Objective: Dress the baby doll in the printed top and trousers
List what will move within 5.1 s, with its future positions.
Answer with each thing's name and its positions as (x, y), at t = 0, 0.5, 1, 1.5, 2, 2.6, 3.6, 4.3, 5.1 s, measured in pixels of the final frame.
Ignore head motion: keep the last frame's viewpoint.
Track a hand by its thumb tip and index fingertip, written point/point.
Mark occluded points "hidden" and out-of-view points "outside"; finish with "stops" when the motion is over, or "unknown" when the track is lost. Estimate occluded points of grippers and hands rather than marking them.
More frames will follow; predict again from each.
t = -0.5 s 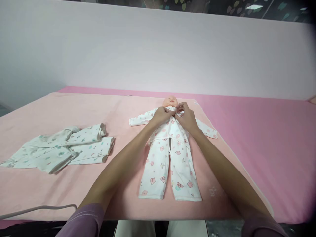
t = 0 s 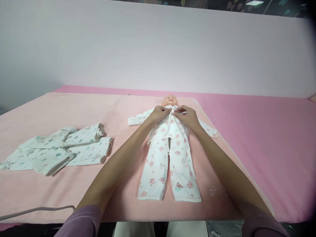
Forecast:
left hand: (172, 111)/(163, 114) (172, 111)/(163, 115) (171, 116)/(166, 117) (171, 114)/(168, 116) (171, 114)/(167, 115) (174, 112)/(165, 116) (173, 110)/(169, 114) (169, 106)/(170, 106) (171, 105)/(173, 106)
right hand: (173, 113)/(175, 113) (174, 113)/(176, 113) (173, 113)/(175, 113) (173, 113)/(175, 113) (172, 113)/(174, 112) (173, 114)/(173, 110) (174, 110)/(175, 113) (176, 107)/(176, 107) (172, 106)/(174, 106)

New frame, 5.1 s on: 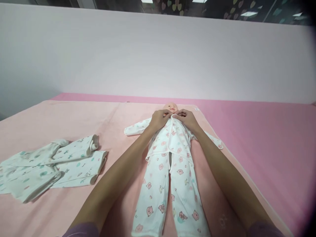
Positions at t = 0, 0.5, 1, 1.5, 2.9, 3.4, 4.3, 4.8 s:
left hand: (171, 114)/(174, 115) (172, 115)/(172, 119) (171, 114)/(171, 117) (171, 113)/(171, 116) (172, 117)/(172, 117) (170, 115)/(168, 114) (167, 127)/(171, 122) (170, 132)/(176, 126)
right hand: (173, 116)/(175, 115) (172, 117)/(173, 115) (172, 118)/(173, 115) (172, 118)/(174, 114) (173, 117)/(174, 115) (177, 115)/(177, 114) (191, 149)/(185, 136) (190, 148)/(185, 136)

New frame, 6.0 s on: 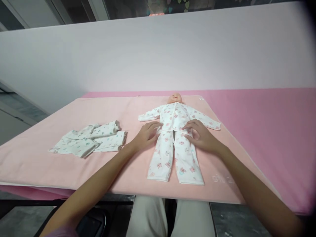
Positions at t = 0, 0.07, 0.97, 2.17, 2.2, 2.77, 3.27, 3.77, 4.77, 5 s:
left hand: (159, 135)/(162, 126) (159, 135)/(160, 128) (140, 115)/(137, 117) (151, 118)/(146, 111) (150, 118)/(146, 110) (176, 113)/(167, 118) (175, 114)/(170, 117) (176, 113)/(172, 116) (175, 106)/(170, 110) (175, 105)/(171, 110)
right hand: (187, 137)/(183, 131) (189, 138)/(186, 132) (217, 119)/(218, 119) (207, 125)/(209, 116) (207, 125)/(209, 116) (174, 114)/(178, 117) (175, 115)/(178, 117) (177, 114)/(177, 117) (176, 107)/(180, 111) (176, 106)/(179, 110)

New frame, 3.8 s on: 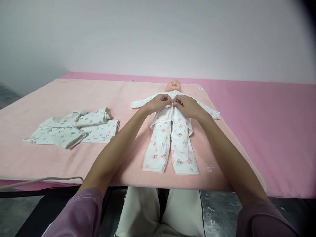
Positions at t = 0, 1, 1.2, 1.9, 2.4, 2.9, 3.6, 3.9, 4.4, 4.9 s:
white top with pink print: (172, 107) (173, 108) (173, 109) (173, 110) (173, 111) (173, 111) (174, 111) (173, 111) (173, 104) (193, 107)
left hand: (174, 103)/(170, 106) (174, 95)/(168, 98) (174, 94)/(169, 99) unknown
right hand: (176, 104)/(176, 107) (174, 96)/(178, 100) (174, 95)/(177, 100) (179, 90)/(179, 94) (175, 93)/(176, 95) (173, 93)/(177, 95) (175, 93)/(178, 95) (176, 93)/(179, 94) (178, 111)/(182, 106) (214, 114)/(217, 122)

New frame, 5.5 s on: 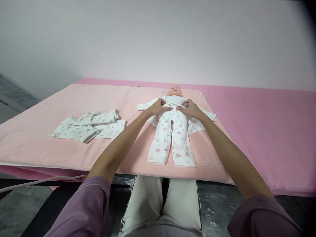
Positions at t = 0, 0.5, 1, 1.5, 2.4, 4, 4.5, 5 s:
baby doll: (174, 98) (174, 98) (174, 98) (174, 98) (174, 98) (174, 98) (174, 98) (171, 110)
white top with pink print: (193, 121) (193, 121) (193, 121) (193, 121) (193, 121) (193, 121) (193, 121) (155, 115)
white trousers with pink print: (174, 130) (173, 138) (174, 142) (174, 146) (192, 138) (70, 153) stops
left hand: (173, 109)/(166, 105) (167, 128)/(162, 120) (165, 146)/(163, 129) (162, 161)/(162, 140) (216, 142)/(174, 121) unknown
right hand: (177, 108)/(183, 106) (179, 128)/(183, 122) (180, 145)/(183, 125) (182, 162)/(185, 144) (264, 142)/(256, 132) (217, 121)/(215, 119) (168, 112)/(168, 106) (160, 106)/(162, 104)

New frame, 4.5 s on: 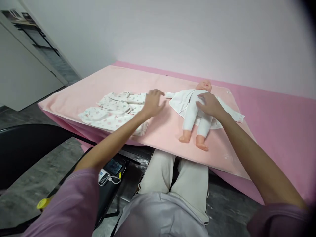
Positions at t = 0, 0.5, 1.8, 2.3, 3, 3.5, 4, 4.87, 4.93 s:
baby doll: (200, 105) (198, 103) (202, 105) (203, 105) (196, 106) (196, 103) (200, 104) (296, 126) (299, 127)
white top with pink print: (182, 101) (181, 104) (185, 103) (222, 111) (224, 112) (224, 108) (238, 100) stops
left hand: (164, 101)/(164, 96) (186, 95)/(185, 94) (173, 88)/(176, 87) (212, 99)/(212, 96) (212, 101)/(211, 93) (209, 96)/(210, 88) (187, 94)/(181, 93) (265, 112)/(256, 109) (268, 112)/(258, 110)
right hand: (198, 102)/(198, 97) (187, 96)/(189, 95) (200, 91)/(200, 88) (216, 106)/(215, 100) (224, 110)/(222, 103) (223, 108)/(229, 103) (218, 104)/(222, 103) outside outside

